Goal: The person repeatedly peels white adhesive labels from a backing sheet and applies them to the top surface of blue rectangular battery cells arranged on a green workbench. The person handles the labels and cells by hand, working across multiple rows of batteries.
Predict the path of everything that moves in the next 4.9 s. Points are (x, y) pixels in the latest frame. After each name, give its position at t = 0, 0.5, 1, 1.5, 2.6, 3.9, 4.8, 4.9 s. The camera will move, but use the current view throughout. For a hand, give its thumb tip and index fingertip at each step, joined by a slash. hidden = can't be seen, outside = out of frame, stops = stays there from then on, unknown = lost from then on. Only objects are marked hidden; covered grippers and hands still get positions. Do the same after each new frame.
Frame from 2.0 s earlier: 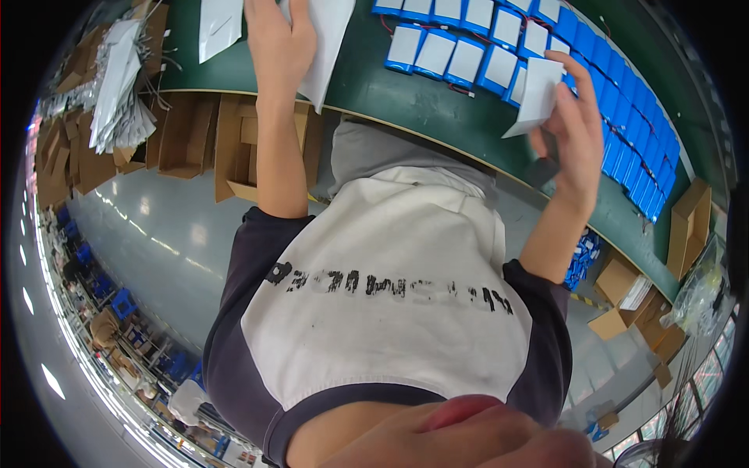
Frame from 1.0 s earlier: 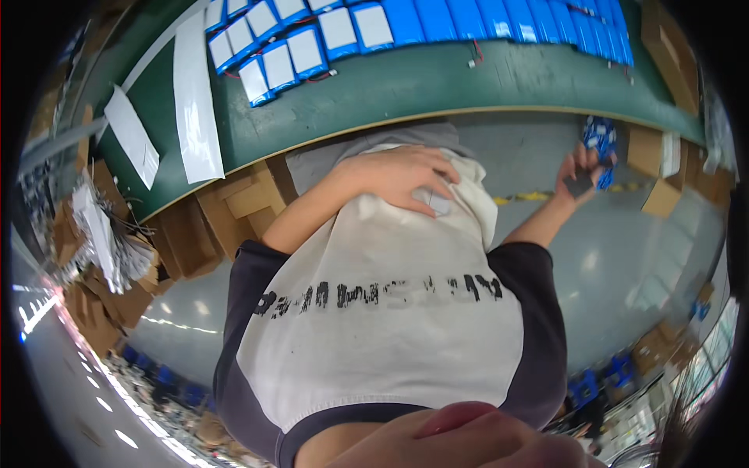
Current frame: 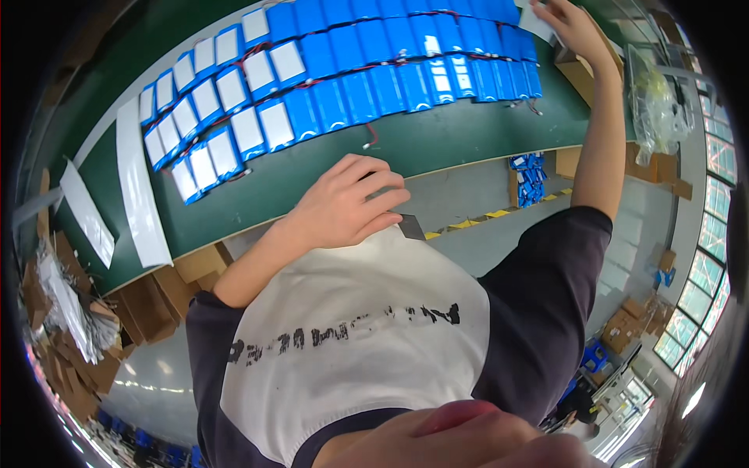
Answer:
white label with dark back: (411, 227) (415, 228) (418, 228) (419, 227) (420, 223) (420, 219) stops
white adhesive label: hidden hidden hidden hidden (557, 64) (546, 94) (536, 85) (535, 83)
right hand: (538, 10)/(536, 5) (524, 4)/(523, 0) (541, 4)/outside (551, 44)/(551, 39) (563, 62)/(554, 38) (548, 73)/(543, 62) (559, 97)/(537, 70) (568, 95)/(548, 65)

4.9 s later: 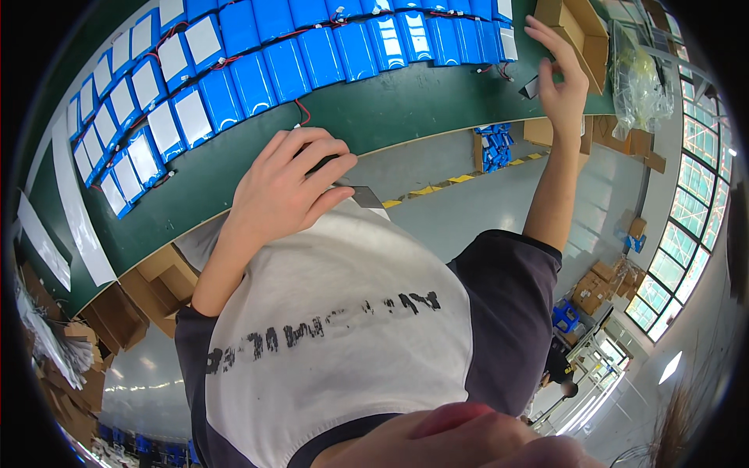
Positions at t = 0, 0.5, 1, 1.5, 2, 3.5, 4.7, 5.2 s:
white label with dark back: (366, 197) (367, 199) (353, 150) (351, 159) (357, 162) (361, 175) (366, 182) (367, 180)
white adhesive label: (530, 88) (539, 19) (374, 89) outside (490, 3) stops
white adhesive label: hidden (515, 19) (330, 98) (327, 106) (337, 112) (544, 112) (493, 42) (509, 48)
left hand: (340, 193)/(348, 161) (344, 191)/(350, 157) (320, 141)/(346, 109) (320, 146)/(337, 127) (322, 148)/(343, 128) (334, 159)/(356, 140) (338, 169)/(357, 158) (340, 168)/(356, 158)
right hand: (546, 60)/(524, 25) (549, 31)/(558, 3) (389, 90)/(379, 69) outside (497, 0)/outside (530, 104)/(534, 92) (495, 38)/(506, 32) (487, 34)/(484, 20)

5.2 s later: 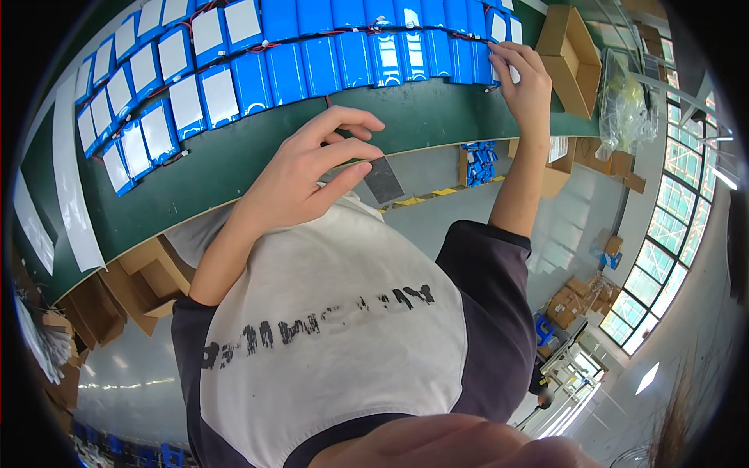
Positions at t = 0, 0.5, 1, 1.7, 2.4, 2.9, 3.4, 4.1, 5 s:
white label with dark back: (383, 180) (384, 184) (388, 194) (291, 190) (152, 237) (153, 241) (114, 245) (128, 217) (84, 253)
blue battery cell: (514, 74) (514, 78) (517, 89) (514, 69) stops
left hand: (358, 166)/(374, 158) (361, 170)/(374, 163) (364, 175)/(386, 150) (256, 187)/(275, 161) (143, 246)/(146, 231) (142, 246)/(146, 232) (106, 260)/(120, 252) (130, 229)/(133, 223) (75, 270)/(87, 254)
right hand: (494, 56)/(494, 44) (508, 71)/(510, 71) (529, 89)/(534, 89) (285, 53)/(294, 24) unknown

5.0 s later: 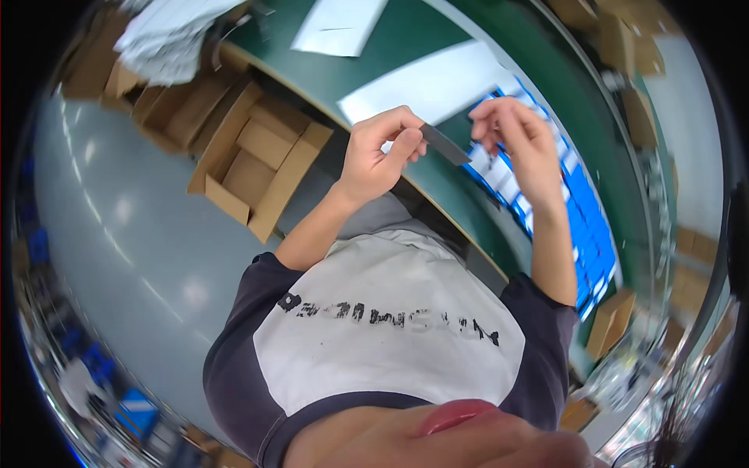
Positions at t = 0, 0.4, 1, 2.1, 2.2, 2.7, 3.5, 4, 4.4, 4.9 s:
white label with dark back: (445, 145) (496, 268) (592, 274) (613, 261) (609, 258) (605, 256) hidden hidden hidden hidden
left hand: (421, 129)/(423, 139) (508, 265)/(502, 221) (503, 233)/(504, 222) (501, 236)/(514, 236) (501, 237)/(515, 237) (501, 235)/(515, 236) (524, 226)/(536, 223) (519, 215)/(524, 211) outside (176, 6)/(164, 3)
right hand: (498, 106)/(472, 116) (501, 266)/(511, 252) (600, 283)/(598, 279) (622, 263)/(621, 260) (617, 260)/(617, 257) (607, 254)/(613, 253) (610, 279)/(622, 248) (571, 241)/(575, 202) (533, 223)/(536, 212) (526, 218)/(528, 214)

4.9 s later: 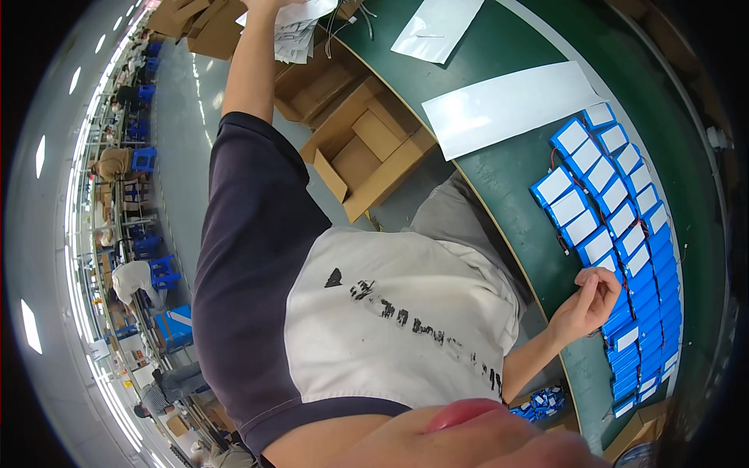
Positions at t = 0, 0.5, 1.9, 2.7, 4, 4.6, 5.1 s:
short white backing sheet: (438, 27) (454, 26) hidden hidden hidden hidden hidden
white label sheet: hidden hidden hidden hidden (556, 272) (576, 266) (571, 237)
left hand: outside (445, 67)/(453, 44) outside unknown
right hand: (592, 275)/(596, 271) (570, 273)/(576, 270) (568, 268)/(570, 267) (580, 266)/(581, 267) (580, 273)/(619, 261) (619, 266)/(596, 243) (611, 243)/(591, 245)

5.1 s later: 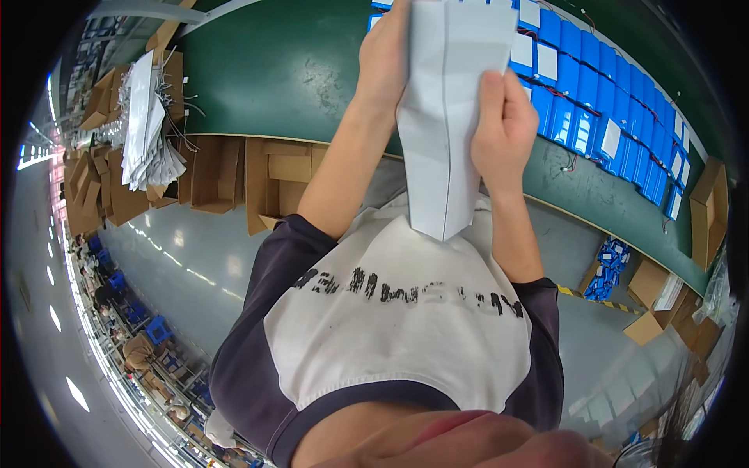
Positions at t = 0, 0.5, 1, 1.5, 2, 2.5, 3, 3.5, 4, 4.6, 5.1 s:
white label sheet: (448, 105) (469, 112) (452, 101) (392, 112) (403, 57) (377, 62) (441, 165) (562, 172) (593, 143) (589, 148) (591, 130)
strip of white labels: hidden hidden hidden hidden hidden (449, 76) (659, 206) (664, 193) (670, 196) (679, 165) (685, 149)
left hand: outside/(429, 17) (428, 68)/(462, 80) (415, 95)/(413, 104) (328, 56)/(407, 29) (375, 44)/(395, 6) (341, 35)/(328, 5) (503, 142)/(506, 133) (620, 227)/(624, 211) (635, 192)/(641, 181) (636, 189)/(646, 176) (641, 158)/(652, 145)
right hand: (485, 72)/(477, 93) (498, 92)/(487, 101) (497, 104)/(489, 112) (435, 123)/(430, 134) (512, 69)/(458, 9) (506, 110)/(491, 44) (670, 196)/(672, 192) (669, 181)/(669, 179) (672, 178)/(670, 173) (682, 152)/(686, 148) (687, 137)/(692, 125)

